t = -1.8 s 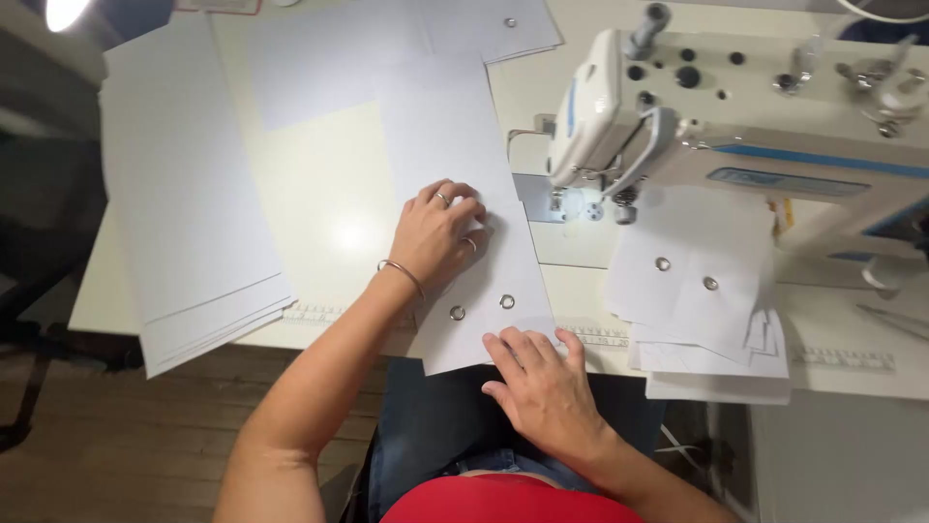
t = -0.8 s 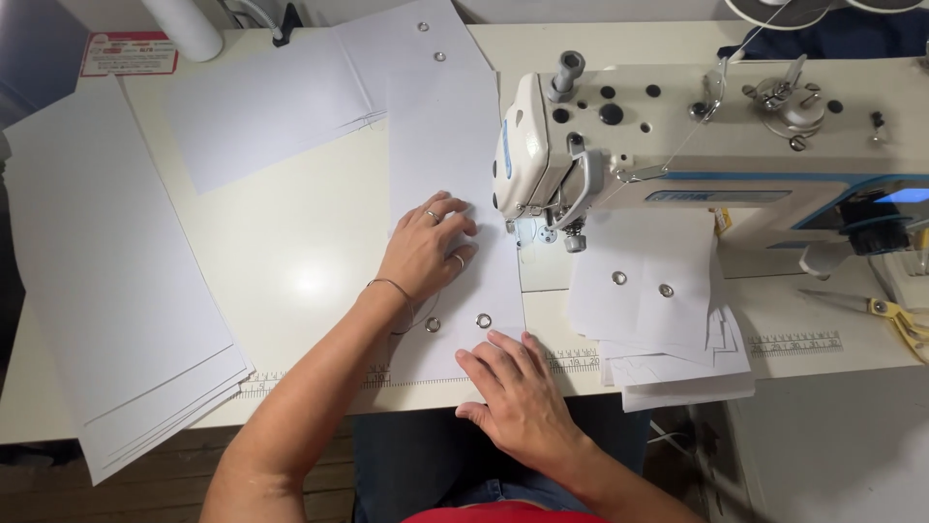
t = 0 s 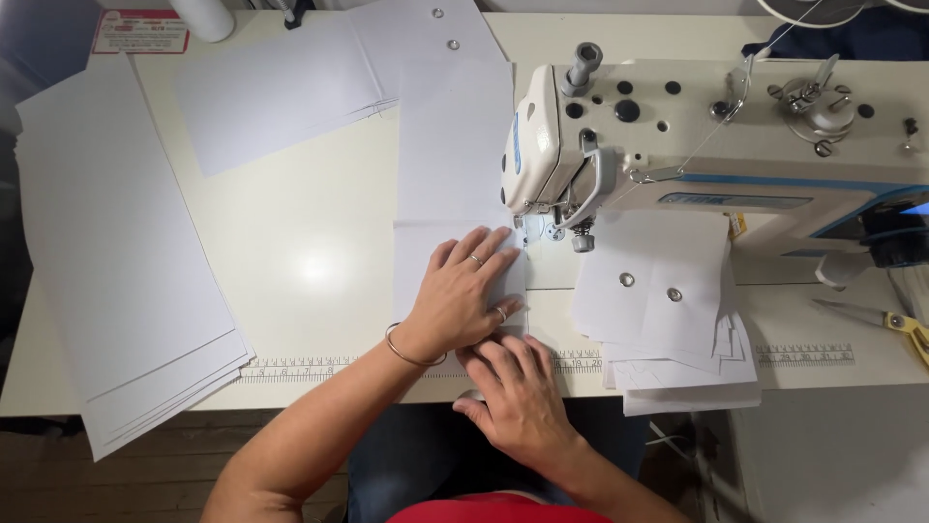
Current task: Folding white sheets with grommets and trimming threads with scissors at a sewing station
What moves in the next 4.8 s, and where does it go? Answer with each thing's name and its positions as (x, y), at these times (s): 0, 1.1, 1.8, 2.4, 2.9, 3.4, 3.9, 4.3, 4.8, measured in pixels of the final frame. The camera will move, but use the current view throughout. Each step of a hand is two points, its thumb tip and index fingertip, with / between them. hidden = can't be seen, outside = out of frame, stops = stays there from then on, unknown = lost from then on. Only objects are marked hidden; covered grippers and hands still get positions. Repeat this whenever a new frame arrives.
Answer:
white fabric strip with grommet panel: (459, 221) (455, 220) (455, 219) (452, 196) (453, 171) (454, 152) (456, 136) (457, 126) (455, 111)
left hand: (519, 303)/(514, 252) (513, 305)/(510, 254) (516, 304)/(510, 251) (514, 278)/(495, 232) (513, 250)/(498, 201) (510, 227)/(494, 177) (504, 215)/(499, 159) (498, 207)/(499, 147) (496, 189)/(499, 130)
right hand: (452, 400)/(467, 358) (772, 305)/(840, 269) (775, 298)/(837, 271) (789, 292)/(857, 269) (787, 291)/(856, 265) (787, 288)/(858, 262) (786, 288)/(856, 262) (779, 289)/(852, 257) (779, 287)/(844, 257)

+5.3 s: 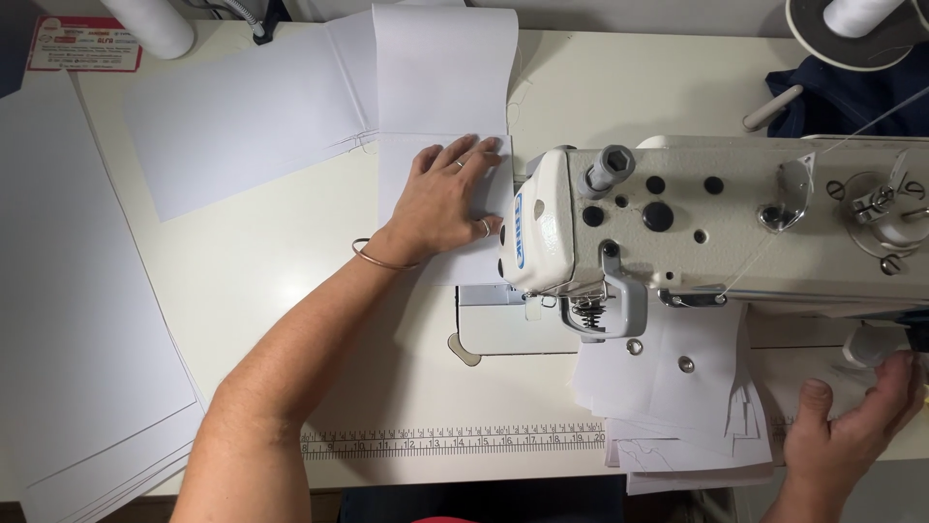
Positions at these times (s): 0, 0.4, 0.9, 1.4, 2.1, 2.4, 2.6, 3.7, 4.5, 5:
white fabric strip with grommet panel: (444, 142) (441, 145) (445, 147) (447, 145) (326, 348) (338, 356) (337, 351) (335, 309) (334, 272) (333, 248)
left hand: (496, 225)/(497, 159) (495, 228)/(494, 167) (502, 229)/(498, 174) (501, 225)/(497, 172) (405, 347)/(387, 306) (399, 364)/(380, 308) (403, 366)/(381, 305) (404, 320)/(383, 262) (411, 278)/(390, 225) (404, 256)/(388, 208)
right hand: (814, 384)/(898, 356) (706, 360)/(715, 368) (604, 297)/(621, 319) (590, 317)/(606, 331) (584, 387)/(569, 380) (557, 416)/(510, 403) (561, 411)/(513, 401) (528, 392)/(518, 375) (538, 367)/(521, 332) (546, 340)/(549, 307)

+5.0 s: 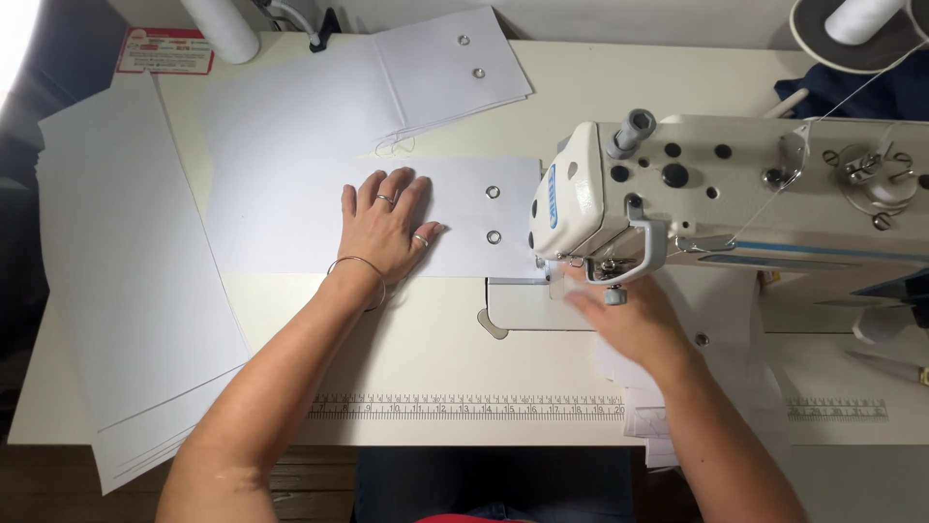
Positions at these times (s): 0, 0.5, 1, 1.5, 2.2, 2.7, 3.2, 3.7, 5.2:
white fabric strip with grommet panel: (374, 215) (371, 209) (370, 207) (368, 204) (368, 243) (412, 401) (475, 403) (475, 384) (480, 308)
left hand: (437, 224)/(423, 182) (432, 215)/(420, 176) (430, 214)/(418, 175) (430, 213)/(418, 172) (394, 235)/(392, 209) (420, 465)/(415, 424) (515, 406)/(525, 366) (512, 392)/(519, 357) (515, 289)/(520, 244)
right hand: (566, 293)/(569, 266) (615, 288)/(627, 296) (604, 276)/(607, 294) (605, 270)/(619, 302) (623, 293)/(624, 268) (642, 381)/(632, 368) (623, 412)/(587, 401) (552, 408)/(531, 405) (549, 374)/(525, 348)

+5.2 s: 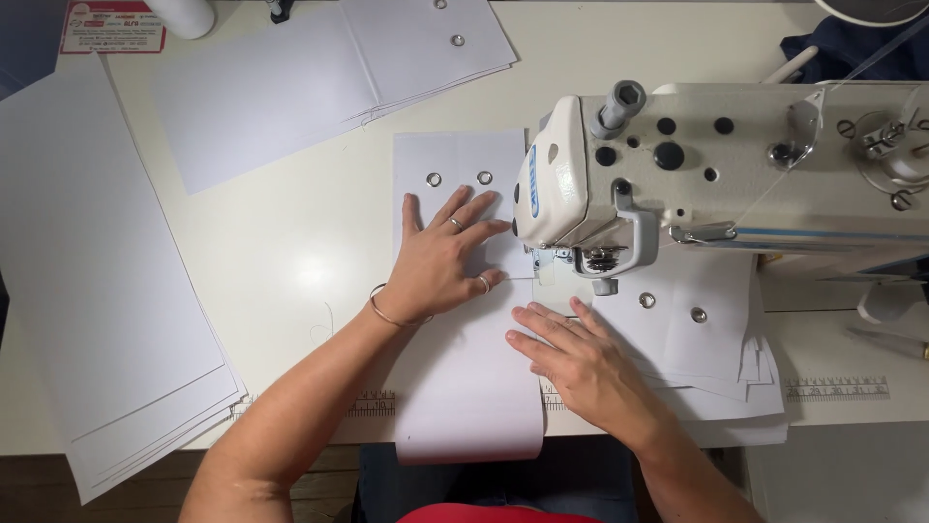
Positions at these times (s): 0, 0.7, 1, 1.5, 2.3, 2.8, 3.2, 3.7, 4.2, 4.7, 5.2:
white fabric strip with grommet panel: (464, 296) (466, 280) (464, 274) (451, 269) (427, 283) (416, 311) (397, 334) (393, 344) (393, 344) (393, 344) (402, 338)
gold-handled scissors: (912, 349) (912, 349) (912, 349) (912, 349) (915, 355) (909, 351) (761, 384) (453, 454) (378, 405) (367, 376) (544, 356)
left hand: (500, 275)/(504, 227) (489, 250)/(511, 246) (483, 242)/(509, 242) (458, 231)/(503, 244) (444, 232)/(481, 235) (425, 261)/(464, 257) (373, 288)/(387, 267) (322, 319)/(312, 324) (256, 322)/(256, 337) (245, 326)/(254, 336) (386, 326)/(376, 270)
right hand: (537, 364)/(512, 338) (826, 311)/(843, 294) (807, 335)/(834, 306) (860, 355)/outside outside (906, 403)/outside unknown

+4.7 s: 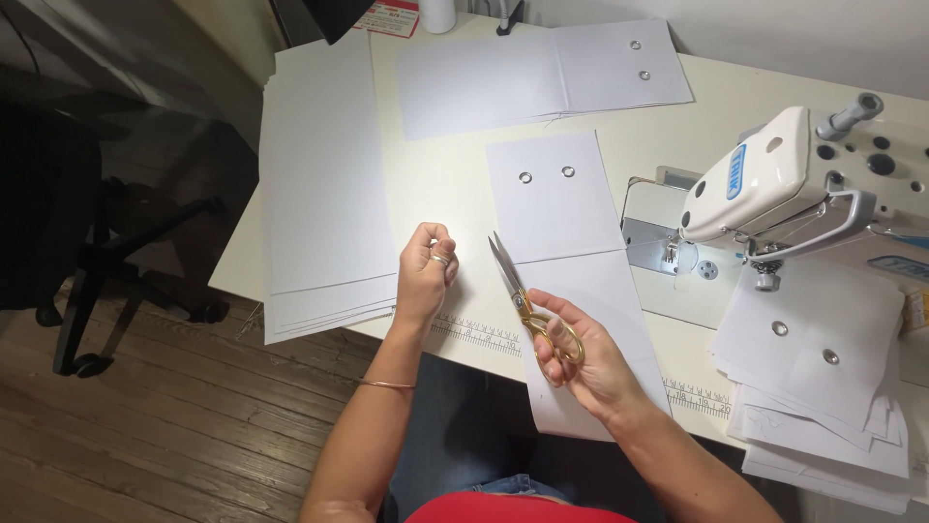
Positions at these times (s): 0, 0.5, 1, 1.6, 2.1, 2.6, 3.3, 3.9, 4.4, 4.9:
white fabric strip with grommet panel: (572, 279) (578, 275) (578, 274) (579, 276) (576, 272) (517, 274) (494, 156) (521, 69) (535, 77) (535, 77)
gold-handled scissors: (524, 308) (685, 338) (658, 305) (659, 293) (662, 312) outside stops
left hand: (451, 235)/(452, 245) (553, 271)/(562, 222) (547, 279)/(537, 239) (552, 279)/(522, 224) (548, 276)/(518, 220) (502, 243)/(478, 208) (504, 93)/(517, 99) (558, 5)/(570, 2) (531, 89)/(546, 90) (342, 305)/(343, 249)
right hand: (555, 318)/(535, 296) (725, 359)/(694, 333) (684, 330)/(667, 304) (685, 310)/(665, 288) (674, 350)/(670, 311) outside (776, 419)/(782, 407) unknown

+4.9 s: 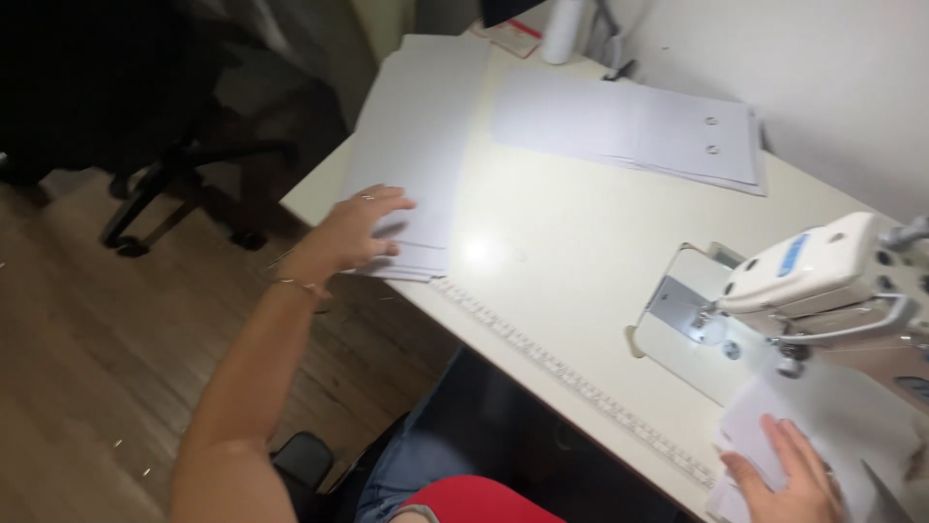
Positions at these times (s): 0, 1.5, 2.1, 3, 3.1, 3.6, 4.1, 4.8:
plain white fabric strip: (411, 153) (532, 365) (626, 334) (638, 313) (640, 307) (654, 305) (664, 275) (659, 277)
left hand: (395, 254)/(413, 207) (615, 387)/(655, 334) (665, 238)/(692, 176) (640, 251)/(616, 208) (653, 242)/(619, 205) (666, 213)/(659, 204) (663, 235)/(677, 203) (755, 392)/(783, 392)
right hand: (726, 456)/(768, 418) (587, 357)/(663, 284) (660, 387)/(657, 370) (794, 454)/(778, 453) (886, 506)/(870, 482) (622, 419)/(635, 379) (730, 415)/(757, 383) (767, 484)/(794, 452)

